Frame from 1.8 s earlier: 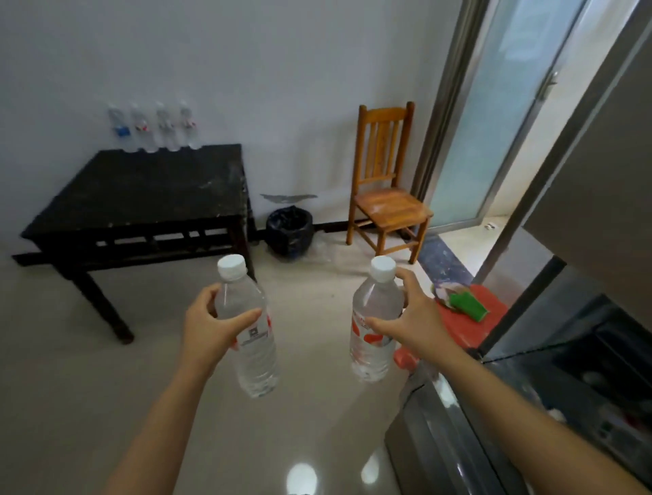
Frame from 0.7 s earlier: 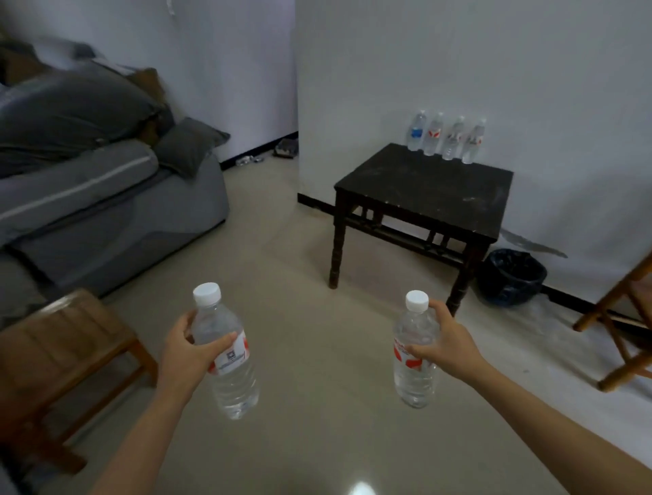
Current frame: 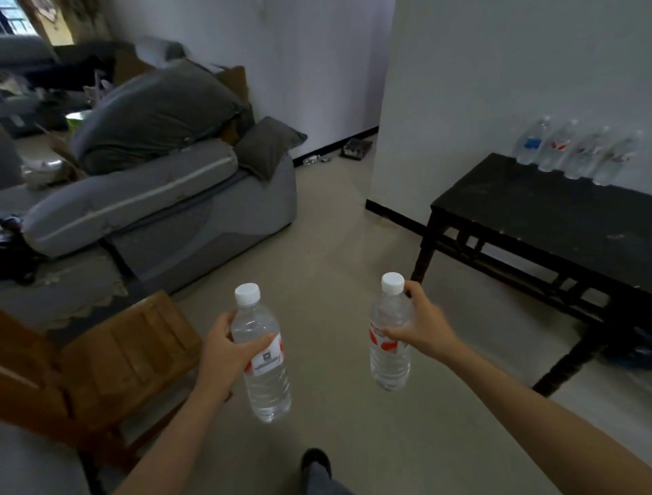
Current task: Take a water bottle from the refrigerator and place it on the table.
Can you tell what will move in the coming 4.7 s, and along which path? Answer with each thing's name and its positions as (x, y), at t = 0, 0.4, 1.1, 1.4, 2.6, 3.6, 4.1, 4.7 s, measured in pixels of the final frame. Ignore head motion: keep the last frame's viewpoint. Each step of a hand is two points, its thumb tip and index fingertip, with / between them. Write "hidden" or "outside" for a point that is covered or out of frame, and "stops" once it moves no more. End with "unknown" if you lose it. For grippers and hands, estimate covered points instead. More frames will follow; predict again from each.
clear water bottle with red and white label: (261, 355) (238, 265) (251, 185) (279, 171) (364, 122) (437, 127) (466, 137) (522, 142)
clear water bottle with red and white label: (390, 333) (339, 249) (328, 189) (352, 188) (405, 148) (477, 153) (504, 170) (543, 164)
left hand: (272, 336)/(250, 312) (244, 248)/(226, 228) (256, 170)/(245, 161) (282, 151)/(277, 152) (369, 109)/(364, 109) (442, 119)/(441, 113) (472, 129)/(473, 122) (527, 137)/(531, 130)
right hand: (378, 328)/(392, 284) (327, 237)/(338, 208) (312, 171)/(328, 153) (336, 166)/(356, 153) (395, 126)/(412, 121) (470, 129)/(489, 127) (499, 144)/(522, 142) (538, 139)/(563, 135)

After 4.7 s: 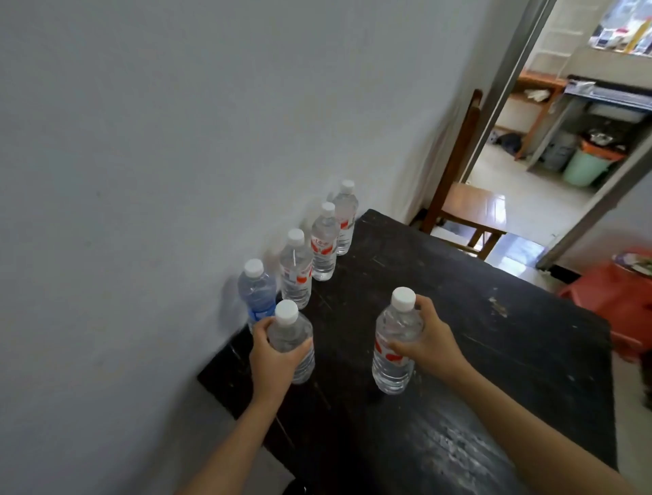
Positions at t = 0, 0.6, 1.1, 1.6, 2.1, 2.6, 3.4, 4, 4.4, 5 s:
clear water bottle with red and white label: (292, 344) (299, 323) (306, 319) (301, 314) (304, 319) (299, 340) (299, 340) (299, 340) hidden hidden
clear water bottle with red and white label: (396, 342) (349, 305) (329, 284) (330, 293) (330, 293) (330, 293) (330, 293) (330, 293) hidden hidden
left hand: (313, 340)/(279, 316) (318, 327)/(290, 302) (326, 325)/(293, 302) (323, 322)/(291, 302) (332, 331)/(288, 293) (358, 386)/(346, 336) (401, 437)/(411, 371) outside unknown
right hand: (385, 343)/(402, 296) (333, 298)/(350, 263) (314, 282)/(330, 251) (344, 291)/(362, 256) (431, 336)/(440, 310) (474, 406)/(479, 356) outside unknown

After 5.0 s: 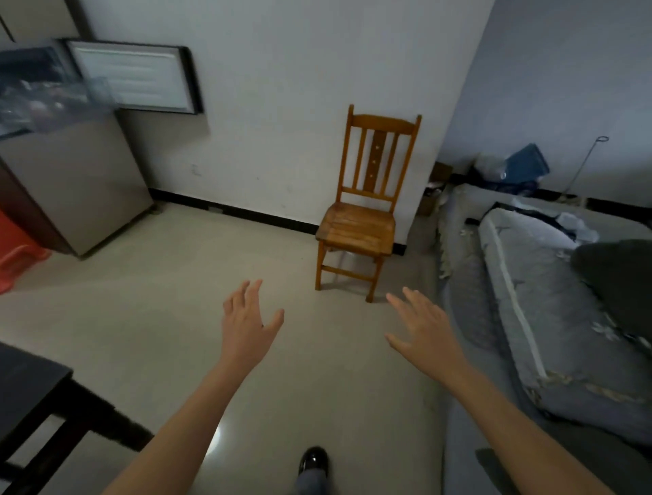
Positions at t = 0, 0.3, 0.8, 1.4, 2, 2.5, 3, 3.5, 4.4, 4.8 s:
left hand: (278, 309)/(256, 280) (293, 251)/(273, 229) (273, 213)/(256, 196) (250, 166)/(231, 154) (175, 146)/(152, 137) (136, 129)/(114, 118) (88, 102)/(64, 94) (61, 107)/(37, 104) (32, 88)/(20, 88) (35, 91)/(30, 100)
right hand: (383, 329)/(387, 286) (391, 267)/(392, 234) (350, 216)/(351, 198) (307, 163)/(302, 149) (237, 138)/(228, 124) (188, 114)/(179, 101) (132, 97)/(119, 82) (104, 95)/(92, 83) (64, 74)/(57, 72) (50, 88)/(37, 78)

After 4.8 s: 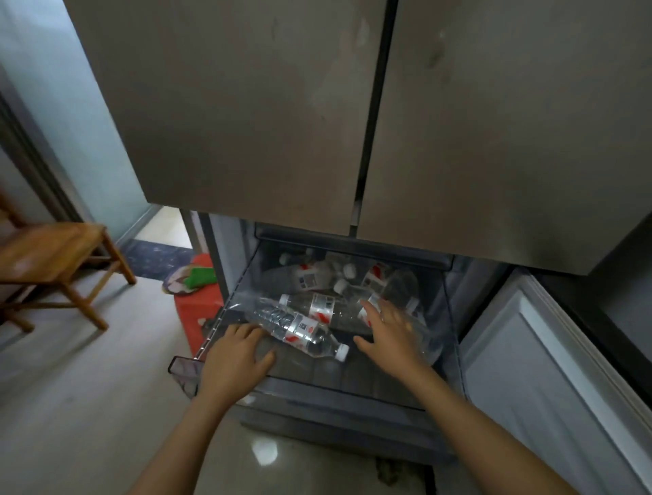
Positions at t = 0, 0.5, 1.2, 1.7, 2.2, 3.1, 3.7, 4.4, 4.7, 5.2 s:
clear water bottle with red and white label: (379, 313) (383, 313) (393, 340) (401, 337) (397, 335) (396, 334) (341, 316) (20, 338) (9, 423) outside
clear water bottle with red and white label: (296, 329) (296, 329) (296, 329) (297, 328) (294, 336) (285, 301) (202, 290) outside outside outside
left hand: (272, 356)/(262, 351) (272, 355)/(265, 356) (282, 349)/(274, 337) (293, 348)/(329, 326) (300, 346)/(338, 332) (305, 316)/(292, 269) (209, 296)/(174, 257) outside outside unknown
right hand: (353, 333)/(362, 294) (353, 316)/(357, 276) (372, 327)/(412, 294) (381, 325)/(419, 296) (378, 323)/(415, 294) (378, 321)/(413, 289) (315, 325)/(339, 270) outside outside outside

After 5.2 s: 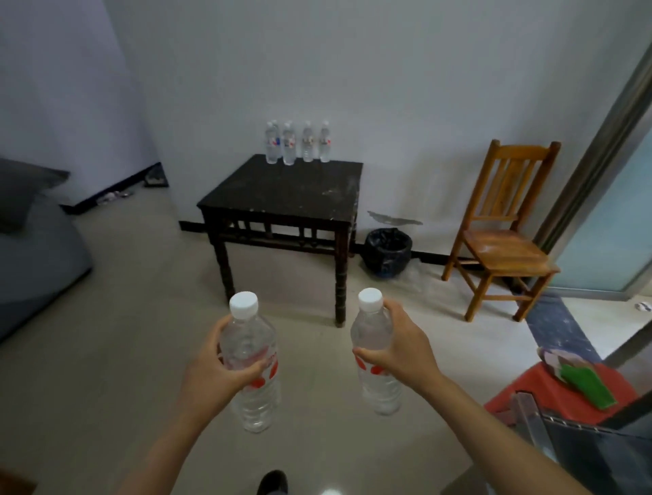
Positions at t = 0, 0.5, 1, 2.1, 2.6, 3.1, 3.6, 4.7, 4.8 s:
clear water bottle with red and white label: (376, 352) (261, 335) (122, 327) (87, 217) (90, 182) (131, 170) (156, 158) (192, 135) (200, 134)
clear water bottle with red and white label: (251, 362) (55, 402) outside outside outside (57, 159) (102, 149) (180, 139) (192, 138)
left hand: (269, 370)/(248, 318) (91, 394)/(37, 356) outside outside outside (58, 154)/(59, 152) (104, 144)/(101, 143) (183, 138)/(185, 133) (194, 138)/(198, 133)
right hand: (351, 349)/(372, 298) (224, 339)/(240, 282) (84, 328)/(96, 276) (50, 208)/(60, 183) (61, 173)/(74, 154) (117, 164)/(134, 149) (144, 152)/(159, 140) (201, 144)/(215, 140) (211, 144)/(226, 140)

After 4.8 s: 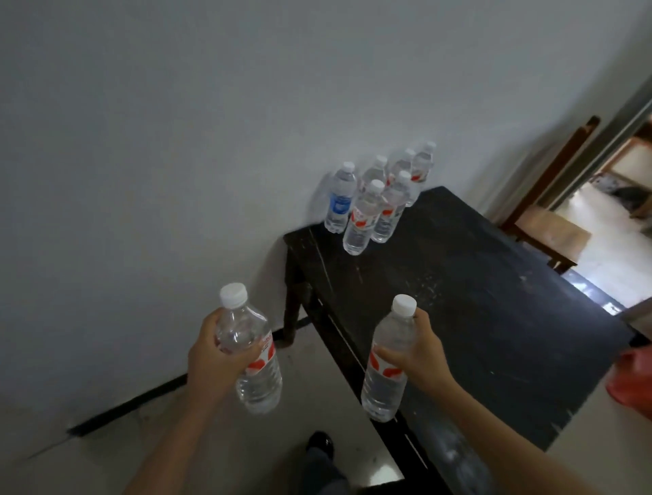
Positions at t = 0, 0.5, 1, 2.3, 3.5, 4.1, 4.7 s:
clear water bottle with red and white label: (389, 359) (459, 297) (483, 265) (438, 193) (433, 199) stops
clear water bottle with red and white label: (250, 349) (378, 270) (427, 218) (417, 201) (411, 206) stops
left hand: (267, 347)/(234, 310) (405, 268)/(388, 234) (444, 216)/(434, 189) (427, 198)/(413, 174) (447, 210)/(445, 175) (420, 234)/(438, 217) (469, 415)/(512, 400)
right hand: (373, 346)/(400, 307) (448, 282)/(475, 259) (474, 249)/(502, 236) (432, 186)/(447, 180) (522, 256)/(536, 242) (498, 358)/(533, 347) outside

